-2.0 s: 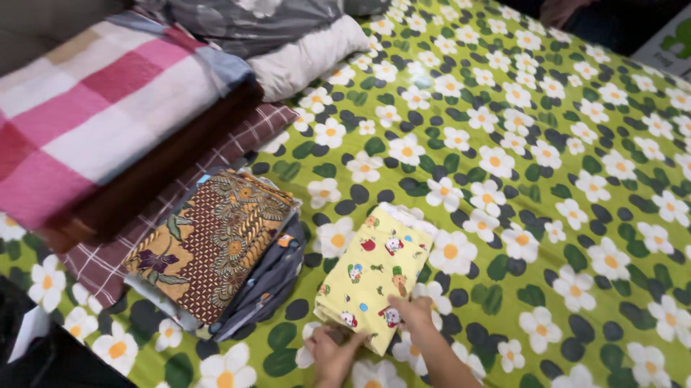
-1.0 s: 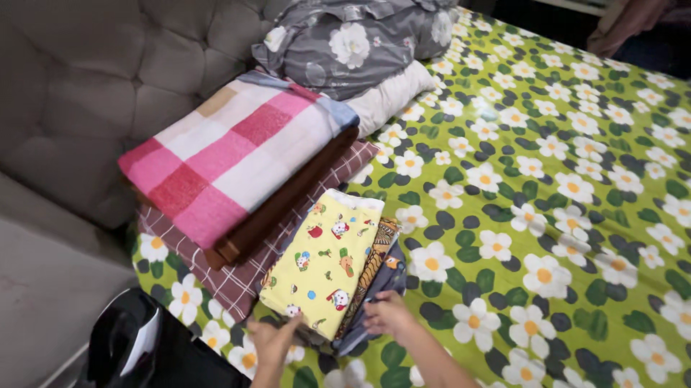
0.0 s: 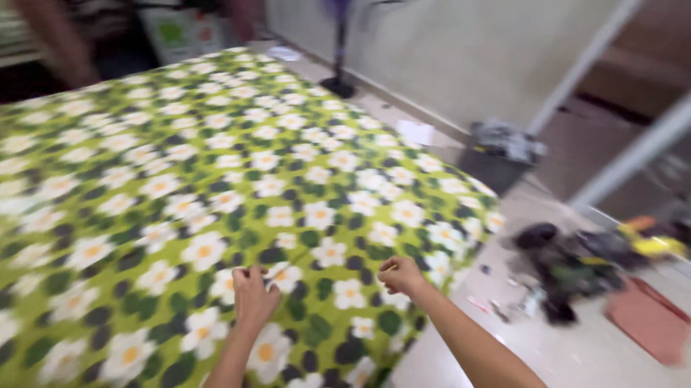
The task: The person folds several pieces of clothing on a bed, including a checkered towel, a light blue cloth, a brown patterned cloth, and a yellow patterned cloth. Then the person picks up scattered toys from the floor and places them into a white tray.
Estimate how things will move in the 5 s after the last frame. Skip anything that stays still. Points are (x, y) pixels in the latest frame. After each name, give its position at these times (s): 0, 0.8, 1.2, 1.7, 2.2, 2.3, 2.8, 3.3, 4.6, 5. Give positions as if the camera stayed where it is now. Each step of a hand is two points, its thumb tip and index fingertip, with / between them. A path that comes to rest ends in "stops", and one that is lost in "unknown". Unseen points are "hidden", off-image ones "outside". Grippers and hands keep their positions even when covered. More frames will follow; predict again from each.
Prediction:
crumpled gray clothes: (505, 140) (505, 140) (505, 140) (505, 140) (505, 140) (505, 140) (505, 140) (505, 140) (497, 124) (496, 136)
white cloth: hidden hidden hidden hidden hidden hidden (502, 131) (502, 131) (502, 131) (489, 134)
left hand: (274, 286)/(264, 270) (532, 284)/(531, 265) (526, 241)/(526, 227) (526, 180)/(523, 170) (555, 125)/(550, 116) (547, 118)/(543, 109) (506, 85)/(501, 79) (489, 74)/(483, 70) (485, 118)/(487, 115) (494, 99)/(490, 93)
right hand: (381, 275)/(383, 271) outside (685, 310)/(676, 301) (640, 220)/(637, 217) (657, 128)/(653, 120) (644, 117)/(640, 108) (592, 83)/(586, 78) (563, 70)/(558, 65) (509, 123)/(503, 119) (534, 124)/(539, 124)

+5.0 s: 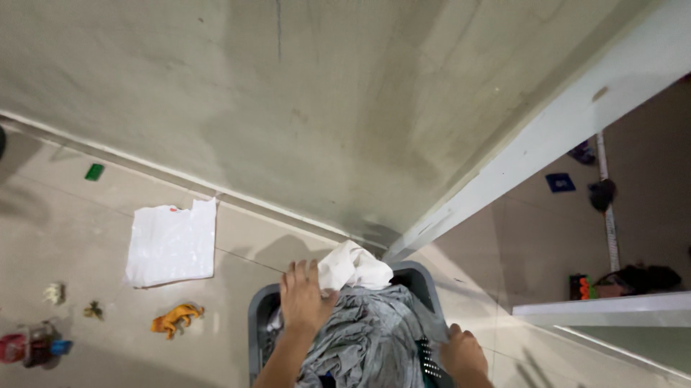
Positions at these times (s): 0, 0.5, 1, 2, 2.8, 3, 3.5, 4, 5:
gray laundry basket: (348, 336) (348, 336) (344, 336) (280, 346) (31, 291) outside outside outside outside
crumpled gray clothes: (362, 343) (349, 354) (338, 354) outside outside outside outside outside outside
white cloth: (353, 267) (348, 302) (348, 304) (283, 287) outside outside outside outside outside
left hand: (330, 296)/(317, 267) (332, 351)/(341, 318) (259, 353)/(238, 351) outside outside unknown
right hand: (442, 344)/(453, 328) (408, 346)/(399, 326) (435, 340)/(438, 331) (389, 343)/(400, 338) (44, 191)/(95, 167) outside outside outside outside

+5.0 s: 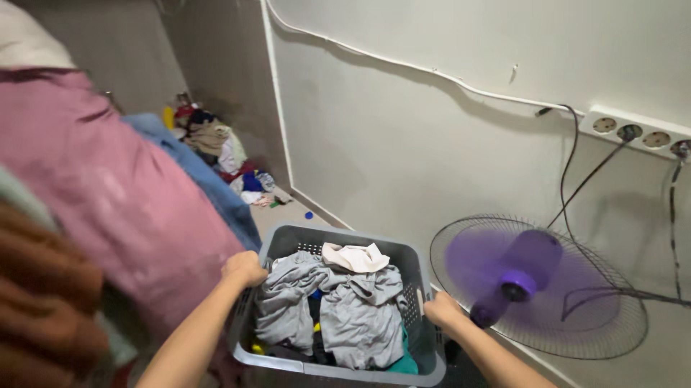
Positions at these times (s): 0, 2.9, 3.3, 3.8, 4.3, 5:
left hand: (263, 274)/(255, 270) (404, 348)/(417, 345) outside outside outside outside
right hand: (425, 307)/(431, 310) outside outside outside outside outside

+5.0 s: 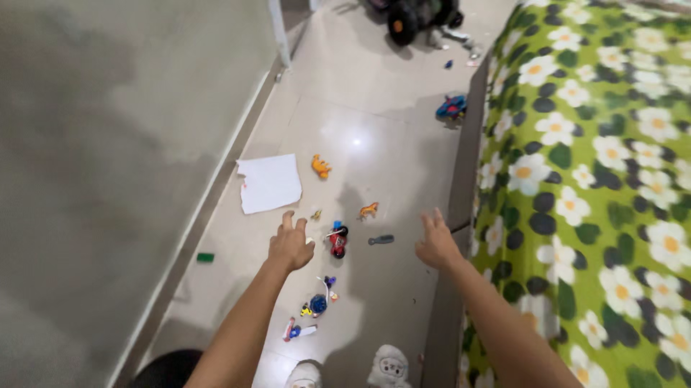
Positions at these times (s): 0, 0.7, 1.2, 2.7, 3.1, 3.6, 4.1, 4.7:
small yellow toy: (306, 310) (306, 310) (306, 310) (361, 173) (382, 114) (445, 39) outside outside
round blue toy: (318, 304) (318, 304) (332, 228) (387, 171) (431, 120) (503, 49) outside outside
left hand: (311, 246)/(302, 221) (314, 263)/(304, 240) (316, 250)/(306, 229) (364, 174)/(362, 170) (384, 122)/(381, 117) (446, 45)/(444, 38) outside outside
right hand: (422, 245)/(425, 214) (345, 244)/(347, 221) (329, 237)/(332, 220) (381, 176)/(389, 167) (420, 125)/(438, 117) (489, 54)/(512, 43) outside outside

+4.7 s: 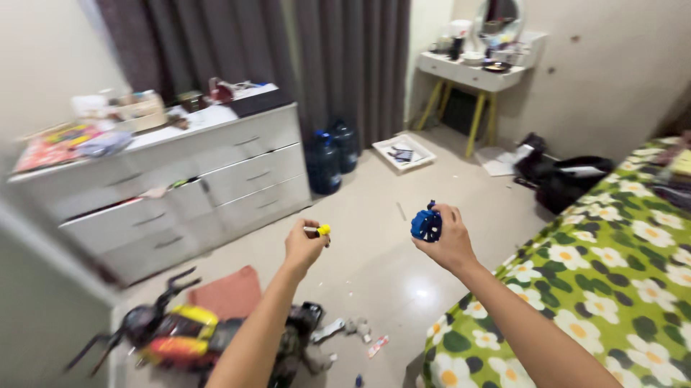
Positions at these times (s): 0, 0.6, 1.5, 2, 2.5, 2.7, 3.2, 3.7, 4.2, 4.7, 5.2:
small yellow toy: (324, 230) (392, 147) (434, 87) (439, 75) (420, 81) (419, 86) (411, 123) (410, 150) (411, 150) (411, 150) hidden
round blue toy: (426, 224) (456, 156) (483, 83) (486, 69) (462, 69) (457, 73) (439, 102) (426, 139) (424, 135) (424, 135) hidden
left hand: (327, 236)/(317, 227) (393, 154)/(387, 145) (433, 91)/(429, 87) (439, 79)/(434, 76) (421, 84)/(416, 81) (420, 89)/(414, 86) (413, 124)/(408, 124) (411, 151)/(407, 151) (420, 156)/(415, 156) (446, 135)/(443, 137) (493, 132)/(492, 132)
right hand: (415, 239)/(433, 209) (448, 167)/(467, 148) (478, 93)/(491, 78) (483, 79)/(492, 65) (461, 78)/(464, 67) (455, 82)/(458, 72) (437, 110)/(441, 104) (424, 145)/(428, 142) (435, 142)/(438, 140) (474, 133)/(477, 133) (527, 137)/(535, 137)

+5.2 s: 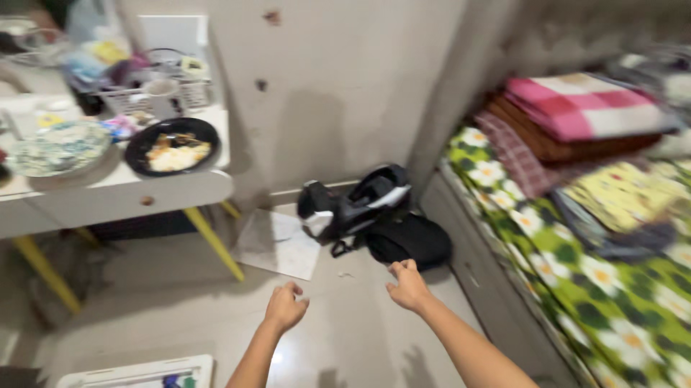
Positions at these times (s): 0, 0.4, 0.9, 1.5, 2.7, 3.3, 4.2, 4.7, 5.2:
left hand: (307, 301)/(298, 292) (432, 291)/(424, 275) outside unknown
right hand: (387, 284)/(390, 269) (537, 330)/(548, 308) outside unknown

